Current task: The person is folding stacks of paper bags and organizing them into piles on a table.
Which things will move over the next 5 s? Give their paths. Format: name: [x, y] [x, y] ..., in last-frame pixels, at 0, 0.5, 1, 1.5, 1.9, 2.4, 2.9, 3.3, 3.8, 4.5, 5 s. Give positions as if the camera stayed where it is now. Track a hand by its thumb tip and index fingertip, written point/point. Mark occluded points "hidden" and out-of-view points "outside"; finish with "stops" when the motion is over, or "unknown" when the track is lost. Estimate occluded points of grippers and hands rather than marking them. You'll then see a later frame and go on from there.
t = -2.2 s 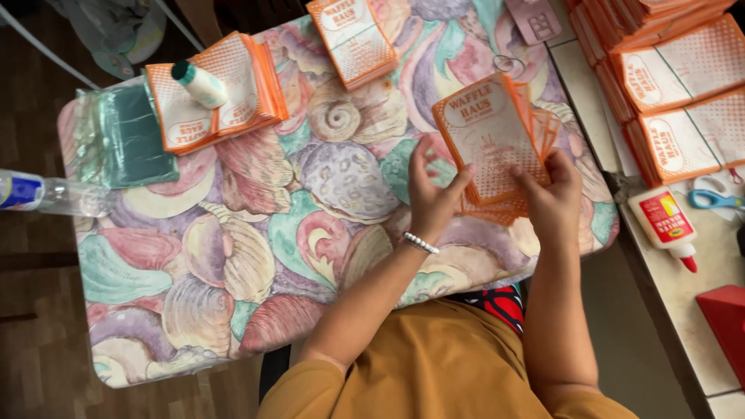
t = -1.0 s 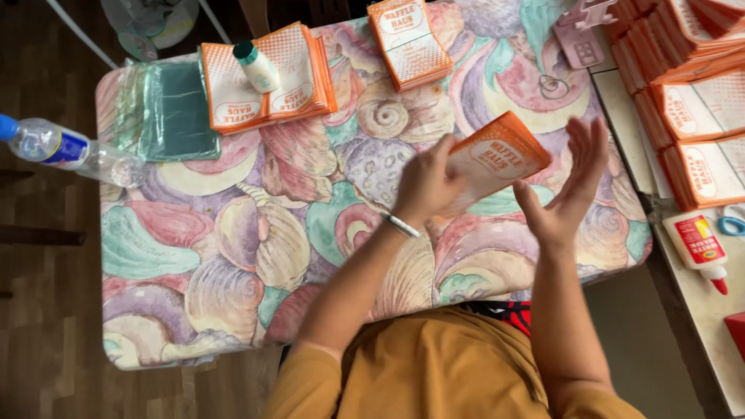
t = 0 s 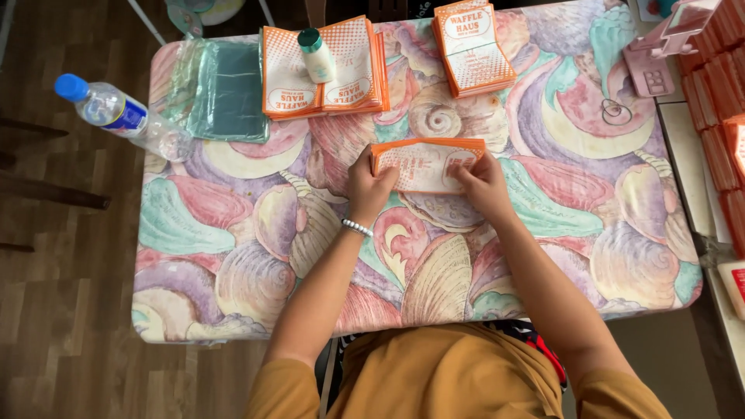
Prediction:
stack of orange Waffle Haus bags: [427, 166] [400, 158] [400, 156] [395, 153] [408, 158] [409, 157] stops
banded bundle of orange bags: [474, 48] [465, 41] [533, 46] [423, 55] [417, 61] stops
left hand: [392, 172]/[389, 158] [368, 163]/[363, 163] [368, 164]/[362, 163] [366, 164]/[359, 165] [372, 171]/[366, 165] [353, 152]/[379, 153] stops
right hand: [453, 172]/[456, 155] [442, 83]/[504, 23] [504, 80]/[571, 36] [397, 88]/[458, 36] [447, 140]/[460, 77] [380, 168]/[376, 154] [384, 167]/[370, 162] [387, 168]/[369, 162] [386, 170]/[370, 164] [378, 176]/[379, 175] [378, 180]/[374, 177]

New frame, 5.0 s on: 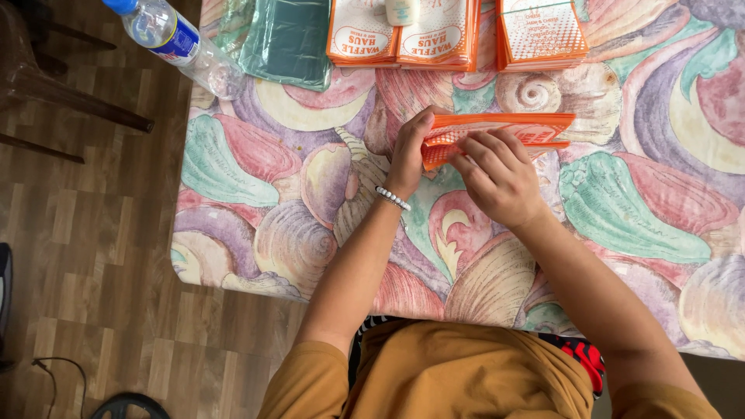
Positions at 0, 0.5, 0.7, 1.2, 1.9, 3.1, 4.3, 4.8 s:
stack of orange Waffle Haus bags: [497, 129] [500, 131] [499, 125] [495, 126] [452, 148] stops
banded bundle of orange bags: [541, 24] [541, 24] [541, 24] [541, 24] [541, 24] [656, 168] [688, 218] [688, 218]
wide stack of unfolded bag sheets: [403, 27] [403, 27] [403, 27] [403, 27] [403, 27] [403, 27] [402, 12] [402, 14]
small bunch of orange Waffle Haus bags: hidden hidden hidden [528, 254] [530, 233] [523, 265] stops
left hand: [431, 115]/[455, 119] [432, 114]/[457, 123] [433, 113]/[458, 124] [461, 126]/[450, 114] [419, 129]/[401, 125] [353, 85]/[351, 75] [346, 49]/[333, 44] [350, 27]/[345, 24]
right hand: [456, 159]/[451, 155] [488, 161]/[454, 149] [482, 155]/[452, 140] [517, 224]/[494, 206] [510, 214]/[502, 192] [655, 199]/[659, 176] [445, 12]/[472, 13] [439, 9]/[464, 10]

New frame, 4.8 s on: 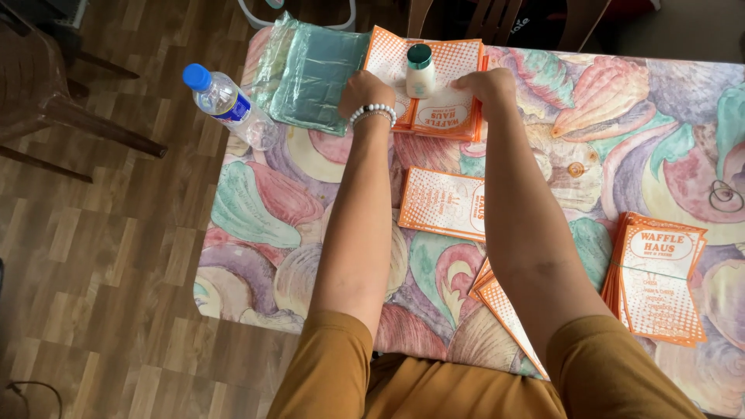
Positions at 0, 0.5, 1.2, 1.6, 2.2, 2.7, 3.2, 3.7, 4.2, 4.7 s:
wide stack of unfolded bag sheets: [421, 87] [423, 89] [451, 91] [450, 91] [461, 95] [552, 107] [635, 123] [646, 122] [676, 116] [676, 116]
small white bottle with green cap: [420, 72] [421, 73] [454, 76] [453, 77] [467, 81] [562, 92] [650, 105] [660, 105] [692, 101] [692, 101]
small bunch of orange Waffle Haus bags: [505, 306] [505, 306] [505, 306] [505, 306] [505, 306] [505, 306] [505, 306] [505, 306] [505, 306] [521, 295]
left hand: [374, 92]/[370, 89] [372, 75]/[370, 74] [393, 78]/[389, 73] [411, 83]/[396, 78] [427, 89]/[411, 81] [513, 99]/[509, 95] [599, 106]/[578, 96] [619, 100]/[601, 97] [606, 112]/[593, 52] [431, 237]/[466, 153]
right hand: [452, 84]/[472, 85] [454, 84]/[474, 83] [482, 90]/[500, 82] [483, 92]/[500, 83] [495, 96]/[510, 84] [586, 110]/[603, 95] [672, 119]/[683, 114] [681, 110]/[693, 112] outside [514, 327]/[552, 244]

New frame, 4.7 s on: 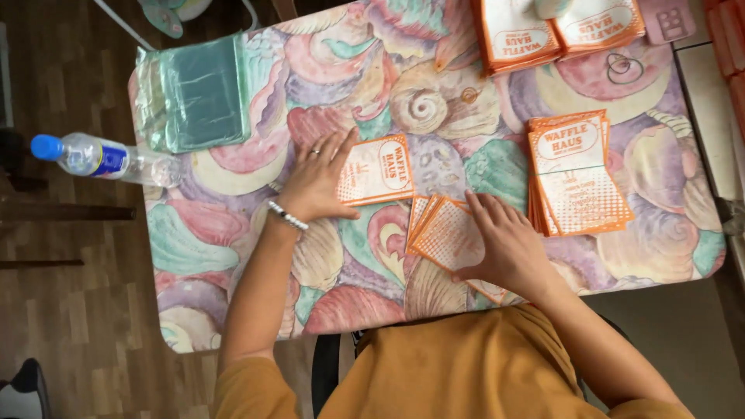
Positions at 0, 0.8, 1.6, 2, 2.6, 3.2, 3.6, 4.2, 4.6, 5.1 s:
banded bundle of orange bags: [575, 172] [575, 172] [561, 175] [503, 149] [432, 33] [440, 59] stops
small bunch of orange Waffle Haus bags: [463, 247] [457, 256] [457, 256] [457, 256] [457, 256] [454, 258] [431, 241] [454, 232] stops
left hand: [358, 222]/[357, 129] [352, 217]/[354, 137] [353, 219]/[352, 139] [354, 221]/[346, 141] [364, 222]/[348, 142] [354, 221]/[351, 142] [427, 256]/[412, 209] [426, 247]/[410, 232] [419, 243]/[408, 234] [417, 248]/[409, 236]
right hand: [460, 280]/[469, 189] [468, 248]/[480, 196] [519, 191]/[619, 135] [482, 171]/[553, 97] [398, 65]/outside [456, 264]/[468, 217] [449, 250]/[444, 229] [487, 227]/[509, 190] [487, 229]/[504, 215] [502, 231]/[511, 204]

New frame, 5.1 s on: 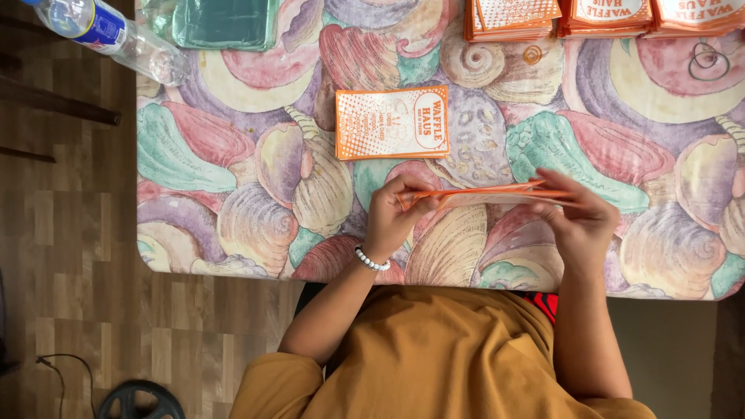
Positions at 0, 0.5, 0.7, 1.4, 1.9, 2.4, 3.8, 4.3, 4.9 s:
stack of orange Waffle Haus bags: [392, 122] [392, 122] [393, 122] [409, 54] stops
small bunch of orange Waffle Haus bags: [489, 196] [518, 195] [528, 197] [530, 199] [513, 185] [527, 201] [600, 197] [503, 169] [499, 165]
orange Waffle Haus paper bag: hidden hidden hidden hidden hidden hidden [490, 183] [395, 163] [400, 164]
left hand: [439, 205]/[431, 192] [442, 223]/[426, 141] [370, 181]/[390, 79] [385, 104]/outside [470, 198]/[465, 141] [496, 213]/[486, 156] [477, 205]/[454, 142] [418, 211]/[429, 172] [419, 193]/[413, 148]
right hand: [531, 207]/[551, 179] [541, 200]/[576, 155] [556, 201]/[587, 156] [555, 198]/[587, 163] [516, 201]/[543, 179] [563, 211]/[576, 177] [602, 202]/[611, 193] [526, 171]/[531, 170] [518, 172]/[523, 167]

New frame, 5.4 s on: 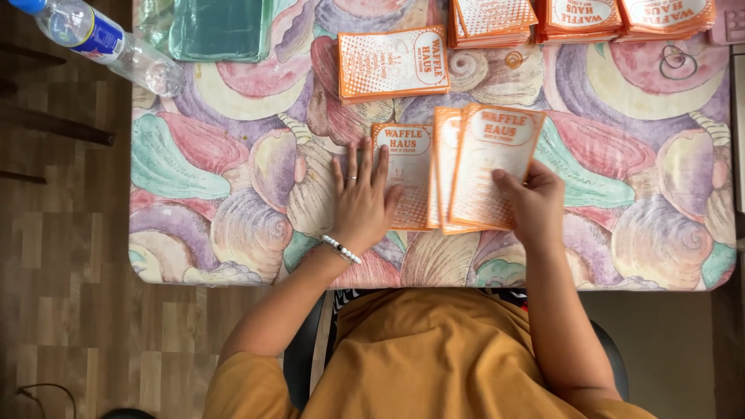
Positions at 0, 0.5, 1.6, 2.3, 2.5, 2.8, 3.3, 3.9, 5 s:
small bunch of orange Waffle Haus bags: [491, 168] [439, 180] [478, 159] [511, 157] [540, 151] [537, 152] [513, 153] [589, 151] [638, 152]
orange Waffle Haus paper bag: [402, 176] [402, 192] [386, 165] [383, 164] [385, 161] [367, 162] [362, 167] stops
orange Waffle Haus paper bag: hidden hidden hidden [448, 163] [456, 158] [437, 157] [432, 164] [422, 162] [422, 162]
orange Waffle Haus paper bag: hidden hidden hidden hidden hidden hidden [477, 166] [491, 158] [486, 156]
left hand: [399, 185]/[384, 146] [409, 190]/[371, 145] [385, 167]/[353, 134] [404, 182]/[396, 134] [437, 213]/[444, 164] [420, 210]/[426, 166] [426, 213]/[448, 176] [459, 225]/[480, 192] [536, 216]/[562, 190]
right hand: [488, 171]/[498, 164] [444, 182]/[458, 161] [484, 153]/[493, 151] [528, 152]/[537, 153] [555, 145]/[569, 157] [555, 144]/[568, 156] [533, 147]/[539, 143] [601, 143]/[612, 154] [640, 145]/[673, 109]

